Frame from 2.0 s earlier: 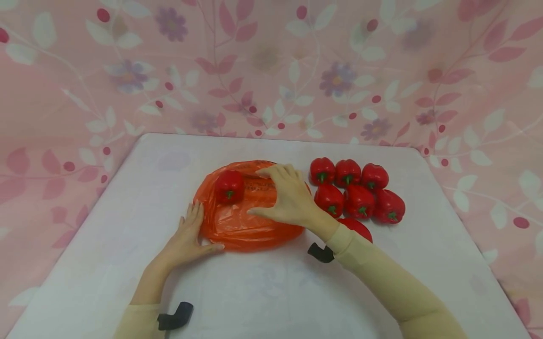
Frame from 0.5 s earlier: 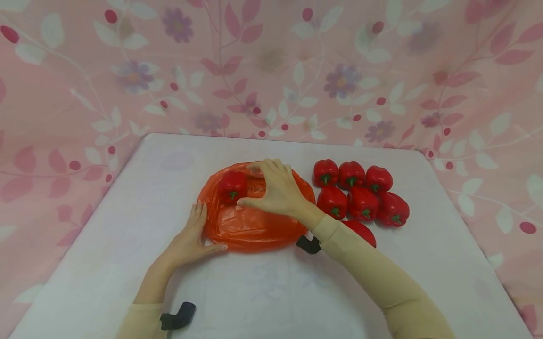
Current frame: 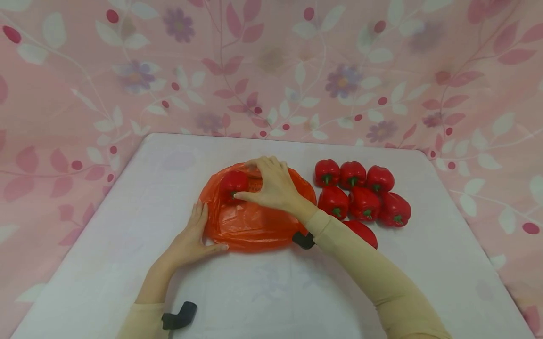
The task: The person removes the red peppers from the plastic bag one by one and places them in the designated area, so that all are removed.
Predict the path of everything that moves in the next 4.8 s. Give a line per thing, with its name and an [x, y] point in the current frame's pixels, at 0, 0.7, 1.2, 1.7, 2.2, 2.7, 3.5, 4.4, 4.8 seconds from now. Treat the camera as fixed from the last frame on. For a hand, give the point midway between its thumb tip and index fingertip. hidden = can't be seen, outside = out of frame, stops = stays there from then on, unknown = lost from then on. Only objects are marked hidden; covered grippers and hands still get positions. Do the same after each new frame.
red bell pepper: [234, 186] [234, 186] [234, 186] [234, 186] [234, 186] [234, 186] [232, 185] [238, 177] [241, 171]
right hand: [238, 180] [236, 179] [232, 177] [227, 177] [227, 177] [226, 178] [229, 180] [232, 174] [234, 169]

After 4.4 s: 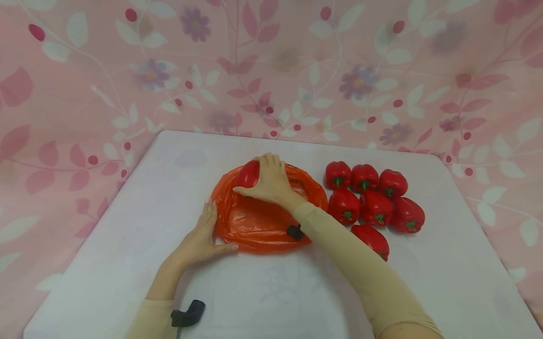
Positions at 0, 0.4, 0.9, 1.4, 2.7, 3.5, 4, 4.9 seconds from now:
red bell pepper: [249, 177] [253, 171] [254, 170] [255, 171] [280, 174] [294, 179] [303, 184] [322, 194]
right hand: [243, 174] [244, 168] [245, 166] [247, 169] [273, 173] [288, 180] [295, 184] [315, 192]

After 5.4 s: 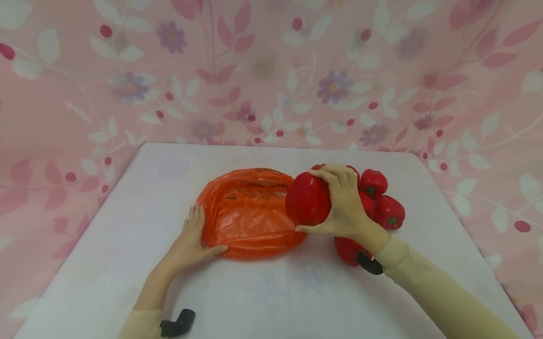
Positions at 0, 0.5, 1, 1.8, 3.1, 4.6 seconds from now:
red bell pepper: [309, 200] [315, 202] [326, 206] [340, 211] [386, 224] [395, 244]
right hand: [303, 197] [309, 199] [320, 202] [336, 210] [384, 223] [388, 243]

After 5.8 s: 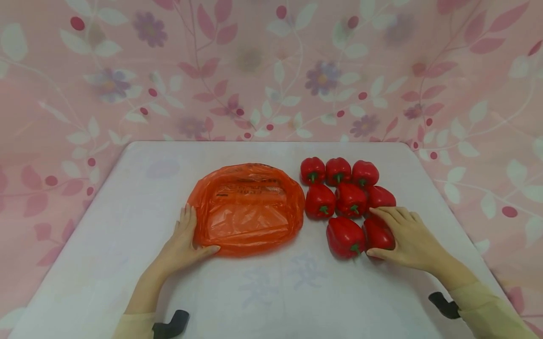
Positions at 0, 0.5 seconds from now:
right hand: [369, 233] [356, 220]

